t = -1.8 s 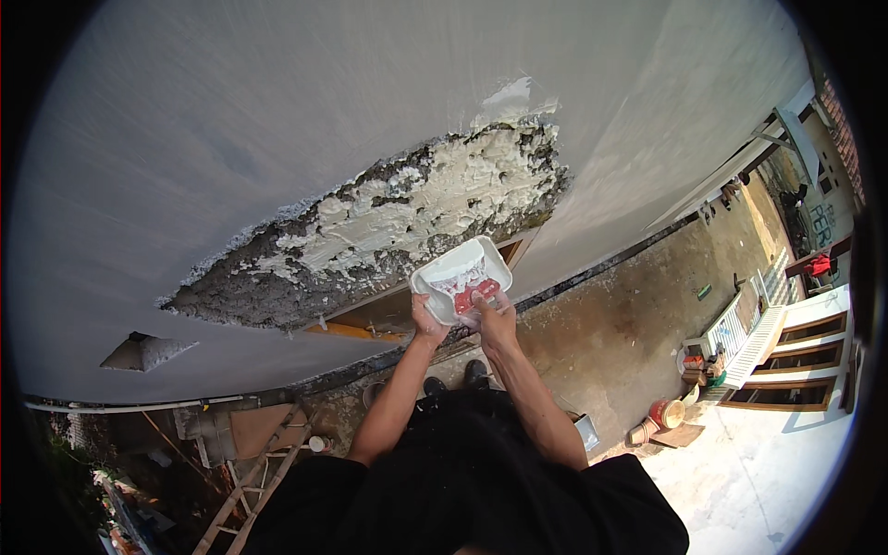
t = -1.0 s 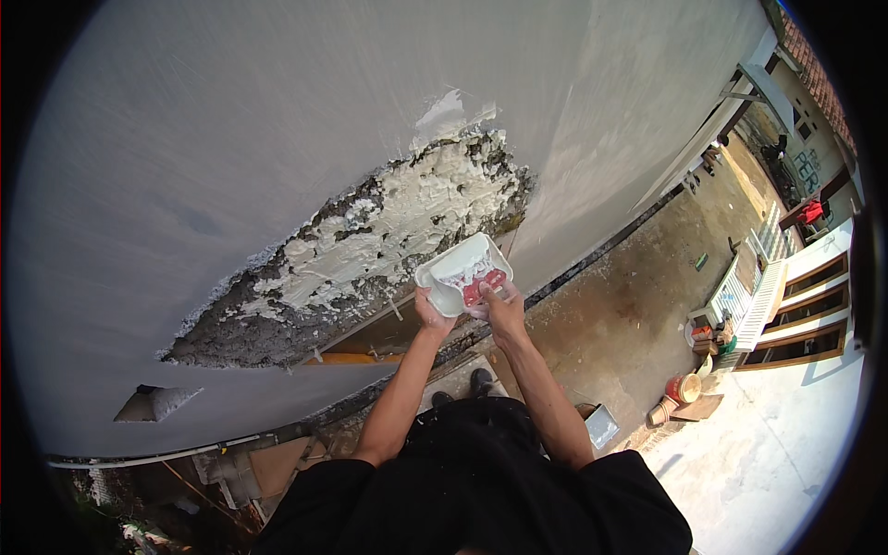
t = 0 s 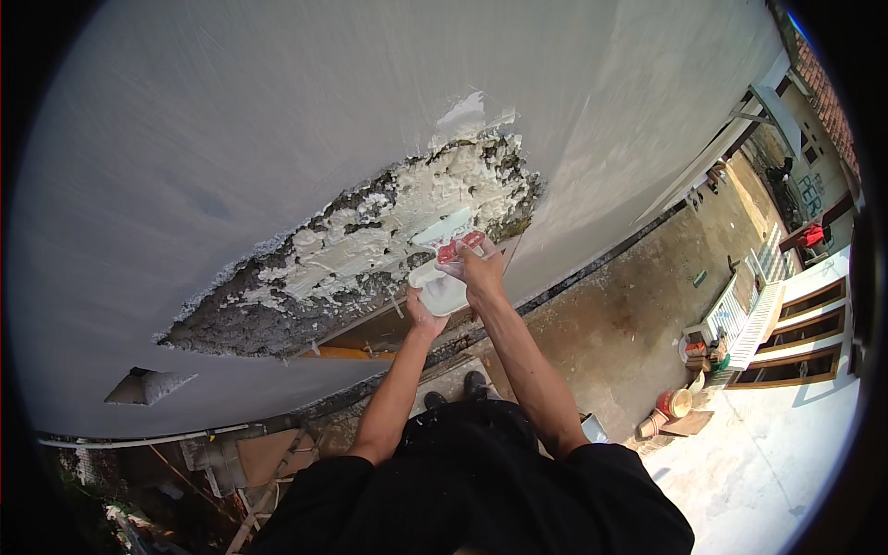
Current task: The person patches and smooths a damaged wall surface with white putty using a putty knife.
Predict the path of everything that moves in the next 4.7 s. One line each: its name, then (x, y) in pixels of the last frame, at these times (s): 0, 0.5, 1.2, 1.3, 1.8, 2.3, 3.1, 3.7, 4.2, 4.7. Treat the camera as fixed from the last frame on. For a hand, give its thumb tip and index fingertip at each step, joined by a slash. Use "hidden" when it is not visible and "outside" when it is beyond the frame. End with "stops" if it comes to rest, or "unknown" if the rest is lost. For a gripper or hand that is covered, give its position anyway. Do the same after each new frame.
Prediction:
white rectangular plastic putty tray: (443, 284) (440, 288) (388, 340) (381, 345) (372, 354) (371, 355) (371, 352) (372, 351) (391, 340) (427, 316)
putty knife with red handle: (454, 240) (437, 210) (486, 296) (478, 302) (459, 280) (466, 282) (461, 270) (455, 256) (464, 280) (467, 329)
left hand: (417, 284)/(434, 267) (406, 296)/(426, 274) (352, 357)/(368, 330) (345, 363)/(360, 336) (338, 372)/(352, 345) (338, 373)/(351, 346) unknown
right hand: (458, 244)/(460, 235) (444, 203)/(445, 203) (491, 301)/(491, 292) (481, 304)/(481, 296) (459, 283)/(461, 275) (469, 284)/(470, 277) (465, 271)/(461, 266) (463, 251)/(455, 251) (476, 285)/(468, 284) (480, 336)/(477, 336)

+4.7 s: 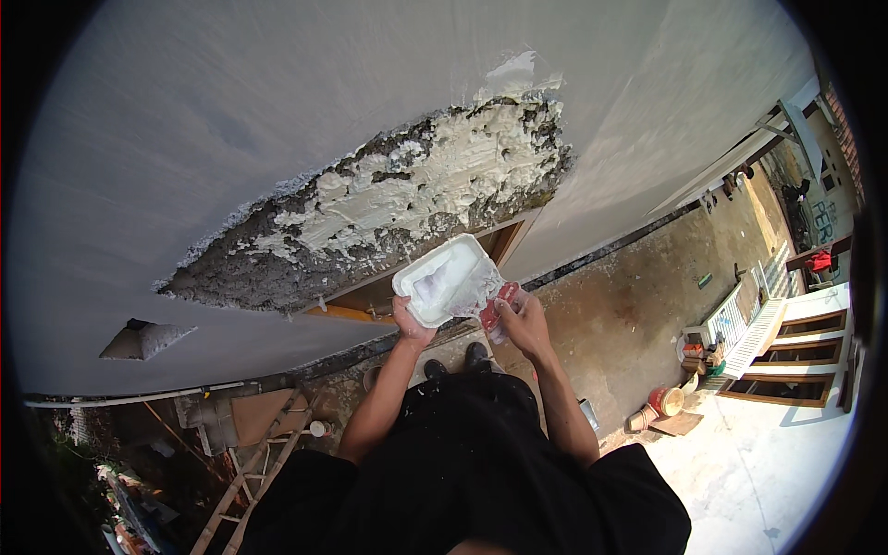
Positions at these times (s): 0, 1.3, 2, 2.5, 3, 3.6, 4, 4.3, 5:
white rectangular plastic putty tray: (444, 279) (451, 271) (446, 269) (454, 270) (459, 273) (457, 270) (457, 266) (463, 262) (462, 247)
putty knife with red handle: (486, 296) (470, 293) (467, 292) (467, 291) (465, 285) (463, 274) (465, 272) (478, 265) (505, 251)
left hand: (407, 296)/(428, 265) (417, 291)/(435, 258) (414, 287)/(430, 257) (418, 288)/(434, 262) (422, 292)/(438, 268) (420, 287)/(434, 264) (423, 284)/(435, 260) (428, 278)/(440, 255) (430, 257)/(444, 236)
right hand: (499, 304)/(495, 303) (481, 302)/(478, 305) (481, 302)/(475, 300) (477, 300)/(472, 301) (473, 292)/(467, 290) (468, 280)/(464, 276) (472, 278)/(467, 276) (485, 273)/(481, 269) (515, 264)/(510, 258)

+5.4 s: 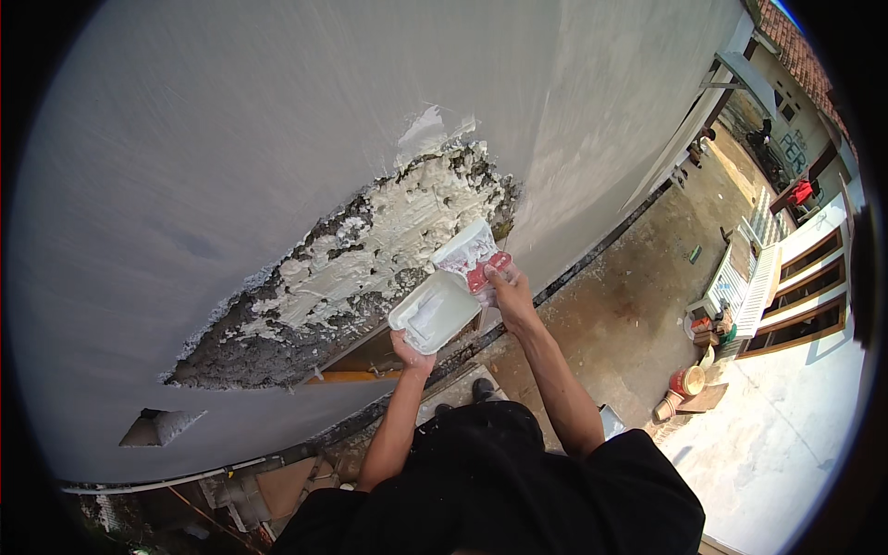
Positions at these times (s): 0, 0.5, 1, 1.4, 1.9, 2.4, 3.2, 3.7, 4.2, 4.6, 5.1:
white rectangular plastic putty tray: (434, 312) (433, 317) (431, 319) (425, 322) (407, 334) (395, 351) (393, 355) stops
putty knife with red handle: (477, 259) (489, 223) (477, 173) (438, 170) (386, 218) (460, 259) (437, 207) (401, 211) (483, 235) (463, 217) (433, 198)
left hand: (401, 327)/(412, 300) (398, 336)/(410, 308) (397, 337)/(408, 309) (391, 339)/(402, 311) (375, 350)/(386, 324) (361, 370)/(373, 342) (358, 375)/(371, 348) stops
right hand: (487, 267)/(482, 267) (493, 232)/(489, 229) (473, 188)/(470, 189) (410, 201)/(417, 205) (376, 263)/(383, 263) (461, 270)/(457, 272) (436, 214)/(438, 227) (387, 234)/(396, 233) (487, 243)/(483, 246) (470, 222)/(466, 227) (419, 210)/(427, 209)

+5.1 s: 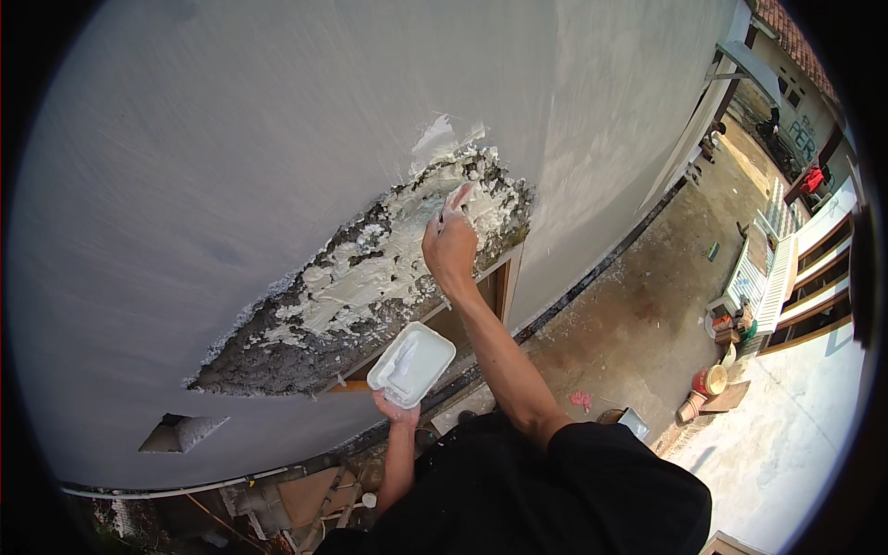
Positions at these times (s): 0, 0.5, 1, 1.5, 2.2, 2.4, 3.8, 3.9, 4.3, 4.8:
white rectangular plastic putty tray: (411, 365) (415, 359) (426, 339) (432, 336) (442, 333) (442, 333) (450, 338) (451, 339) (444, 334) (445, 331)
putty knife with red handle: (448, 204) (408, 232) (479, 316) (475, 338) (469, 344) (468, 347) (461, 343) (462, 342) (478, 347) (483, 342)
left hand: (375, 384)/(389, 358) (380, 379)/(393, 351) (394, 360)/(408, 332) unknown
right hand: (436, 216)/(443, 215) (410, 257)/(414, 248) (494, 312)/(486, 315) (488, 337)/(485, 345) (481, 347)/(478, 352) (477, 352)/(474, 356) (471, 341)/(469, 343) (471, 341)/(469, 342) (489, 348)/(484, 350) (494, 341)/(489, 346)

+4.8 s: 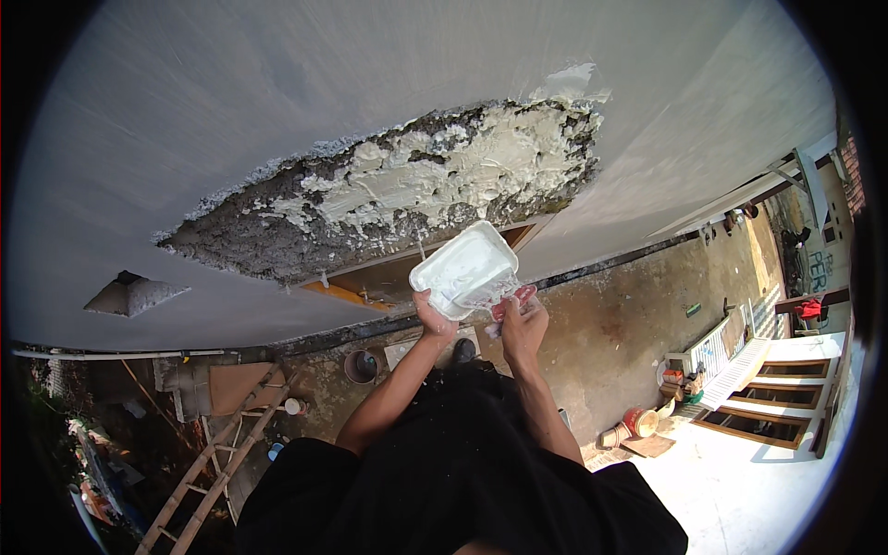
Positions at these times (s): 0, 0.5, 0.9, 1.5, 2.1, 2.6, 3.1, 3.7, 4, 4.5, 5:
putty knife with red handle: (499, 294) (496, 286) (496, 285) (492, 282) (486, 271) (474, 270) (470, 269) (473, 271) (474, 273) (477, 271) (483, 269)
right hand: (511, 298)/(504, 300) (509, 288)/(502, 289) (509, 284)/(501, 287) (506, 282)/(496, 285) (500, 270)/(493, 266) (486, 272)/(481, 268) (478, 276)/(474, 267) (480, 278)/(476, 270) (482, 281)/(478, 274) (484, 280)/(480, 276) (491, 277)/(487, 273)

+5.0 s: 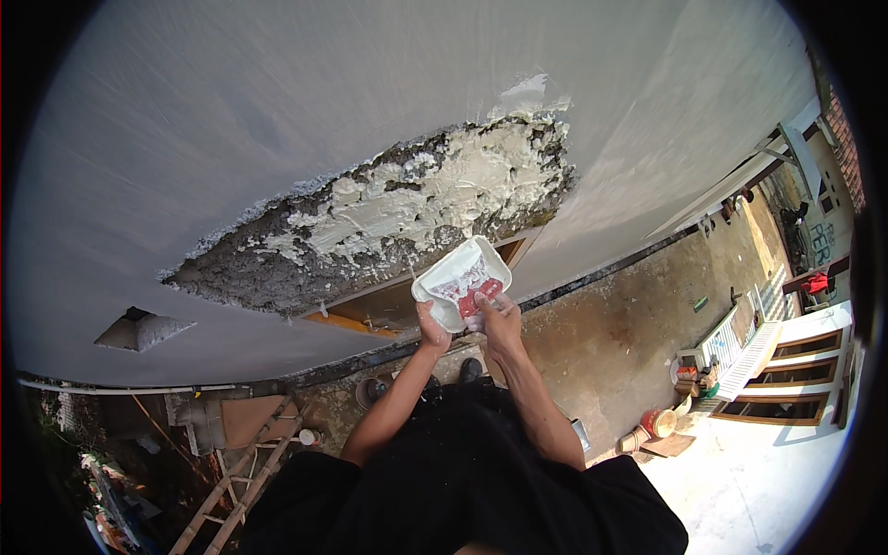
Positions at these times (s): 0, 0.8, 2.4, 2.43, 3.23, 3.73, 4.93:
white rectangular plastic putty tray: (450, 279) (440, 270) (417, 256) (417, 256) (420, 252) (422, 250) (408, 284)
putty knife with red handle: (470, 287) (466, 280) (435, 255) (435, 254) (426, 192) (418, 179) (461, 252)
right hand: (478, 294)/(474, 290) (476, 291)/(473, 284) (452, 260)/(446, 258) (451, 259)/(446, 258) (451, 179)/(445, 182) (451, 166)/(435, 173) (475, 253)/(469, 253)

